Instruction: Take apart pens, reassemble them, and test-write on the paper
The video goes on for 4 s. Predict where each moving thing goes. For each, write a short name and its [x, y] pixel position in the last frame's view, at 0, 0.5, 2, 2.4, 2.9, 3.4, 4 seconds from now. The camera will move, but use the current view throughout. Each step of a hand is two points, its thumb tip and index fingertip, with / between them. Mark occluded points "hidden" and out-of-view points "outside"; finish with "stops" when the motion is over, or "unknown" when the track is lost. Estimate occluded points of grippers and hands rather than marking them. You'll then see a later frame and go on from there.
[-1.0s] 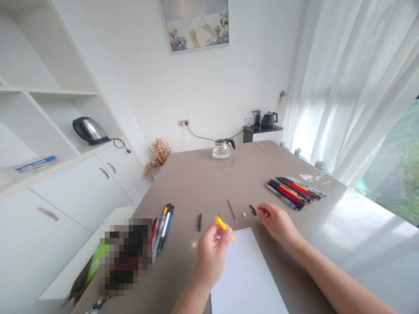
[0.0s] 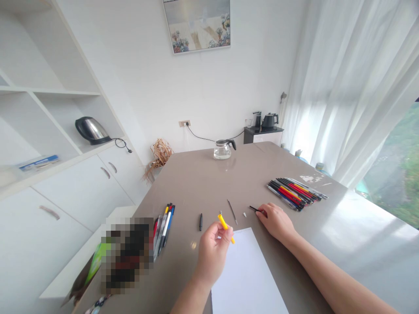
black pen clicker with clip: [255, 209] [257, 210] [252, 208] [240, 229] [239, 233] stops
right hand: [259, 212]/[260, 213] [261, 213]/[262, 215] [257, 212]/[253, 210] [244, 234]/[241, 234] [243, 238]/[241, 239] stops

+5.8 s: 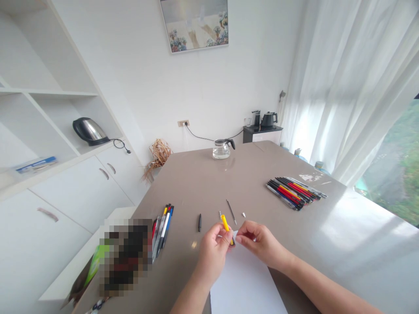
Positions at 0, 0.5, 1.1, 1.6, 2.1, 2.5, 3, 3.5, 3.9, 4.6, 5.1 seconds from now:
yellow pen barrel: [227, 229] [226, 226] [226, 227] [235, 234] [237, 237] [238, 237] [238, 237] [235, 233] [222, 225] [226, 229] [227, 230]
small white pen cam: [243, 215] [243, 215] [248, 212] [251, 210] hidden hidden hidden hidden hidden hidden hidden
thin ink refill: [231, 211] [231, 211] [231, 211] [231, 211] [231, 211] [231, 211] [231, 211] [231, 211] [231, 211] [230, 207] [235, 202]
left hand: [231, 231]/[233, 233] [229, 231]/[232, 230] [229, 231]/[231, 234] [236, 238]/[239, 240] [238, 241]/[240, 244] [238, 242]/[241, 245] [238, 242]/[241, 246] [237, 238]/[239, 241] [227, 232]/[227, 231] [228, 240]/[229, 237] [228, 239]/[230, 238]
right hand: [239, 237]/[241, 242] [249, 216]/[243, 212] [252, 217]/[251, 222] [255, 214]/[253, 212] [247, 228]/[247, 230] [246, 228]/[249, 230] [247, 229]/[247, 234] [246, 231]/[239, 223] [249, 218]/[246, 223] [238, 213]/[234, 213] [242, 208]/[239, 208]

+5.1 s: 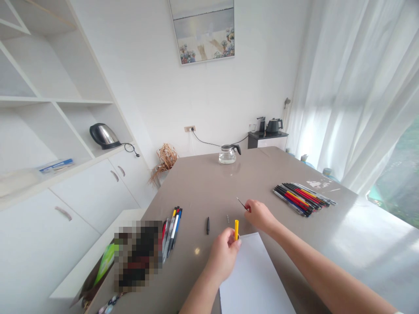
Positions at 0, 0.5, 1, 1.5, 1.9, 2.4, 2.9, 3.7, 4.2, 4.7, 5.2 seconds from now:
yellow pen barrel: [236, 233] [240, 233] [241, 234] [242, 233] [238, 229] [223, 219] [220, 218] [226, 220] [235, 225] [242, 232] [244, 232]
thin ink refill: [244, 206] [264, 211] [256, 219] [252, 221] [245, 215] [223, 203] [220, 202] [227, 205] [241, 211] [253, 219] [254, 220]
small metal spring: [228, 219] [228, 219] [228, 219] [228, 219] [228, 219] hidden hidden [242, 212] [266, 204] [267, 202] [265, 207]
left hand: [238, 242]/[239, 241] [242, 240]/[244, 238] [240, 239]/[244, 237] [240, 238]/[244, 237] [239, 235]/[241, 232] [226, 225]/[227, 222] [223, 225]/[224, 221] [228, 227]/[230, 223] [236, 231]/[238, 228] [242, 237]/[244, 236] [242, 238]/[245, 238]
right hand: [250, 212]/[247, 212] [263, 215]/[265, 217] [255, 223]/[253, 224] [258, 219]/[257, 226] [255, 222]/[252, 224] [243, 226]/[243, 232] [228, 217]/[232, 219] [245, 215]/[241, 215] [270, 207]/[270, 207] [274, 205]/[273, 201] [270, 208]/[268, 203]

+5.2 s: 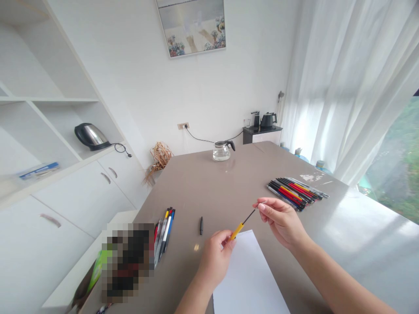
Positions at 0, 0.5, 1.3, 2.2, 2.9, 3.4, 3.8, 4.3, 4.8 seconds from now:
yellow pen barrel: [236, 233] [235, 233] [237, 235] [214, 226] [222, 226] [233, 230] [236, 231] stops
thin ink refill: [245, 221] [245, 221] [244, 224] [212, 209] [225, 210] [240, 216] [244, 218] [245, 221] hidden
small metal spring: [256, 207] [250, 215] [250, 214] [209, 199] [226, 200] [245, 208] [249, 210] [251, 214] hidden
black pen grip tip: [201, 226] [201, 226] [201, 226] hidden [237, 203] [268, 202] [267, 202] [265, 203] [255, 214]
left hand: [234, 239]/[237, 238] [233, 239]/[237, 238] [236, 243]/[239, 247] [217, 233]/[218, 226] [224, 233]/[227, 229] [232, 237]/[235, 237] [234, 238]/[237, 239] [235, 240]/[239, 240] [234, 237]/[238, 236]
right hand: [261, 207]/[259, 201] [252, 215]/[249, 214] [251, 218]/[249, 217] unknown

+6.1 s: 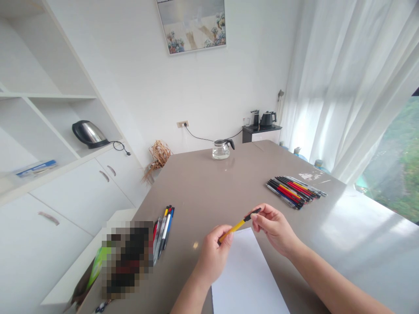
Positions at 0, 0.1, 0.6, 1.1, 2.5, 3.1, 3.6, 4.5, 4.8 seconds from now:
black pen grip tip: [252, 215] [252, 216] [251, 216] [251, 215] [249, 219] stops
left hand: [232, 234]/[236, 232] [232, 233]/[235, 232] [234, 235]/[237, 234] [236, 236]/[238, 238] [234, 235]/[235, 242] [232, 234]/[234, 244] [231, 234]/[236, 245] [235, 238]/[234, 242] [231, 235]/[234, 247]
right hand: [254, 216]/[254, 216] [254, 216]/[254, 217] [254, 216]/[254, 218] [256, 212]/[250, 212] [253, 215]/[246, 219] stops

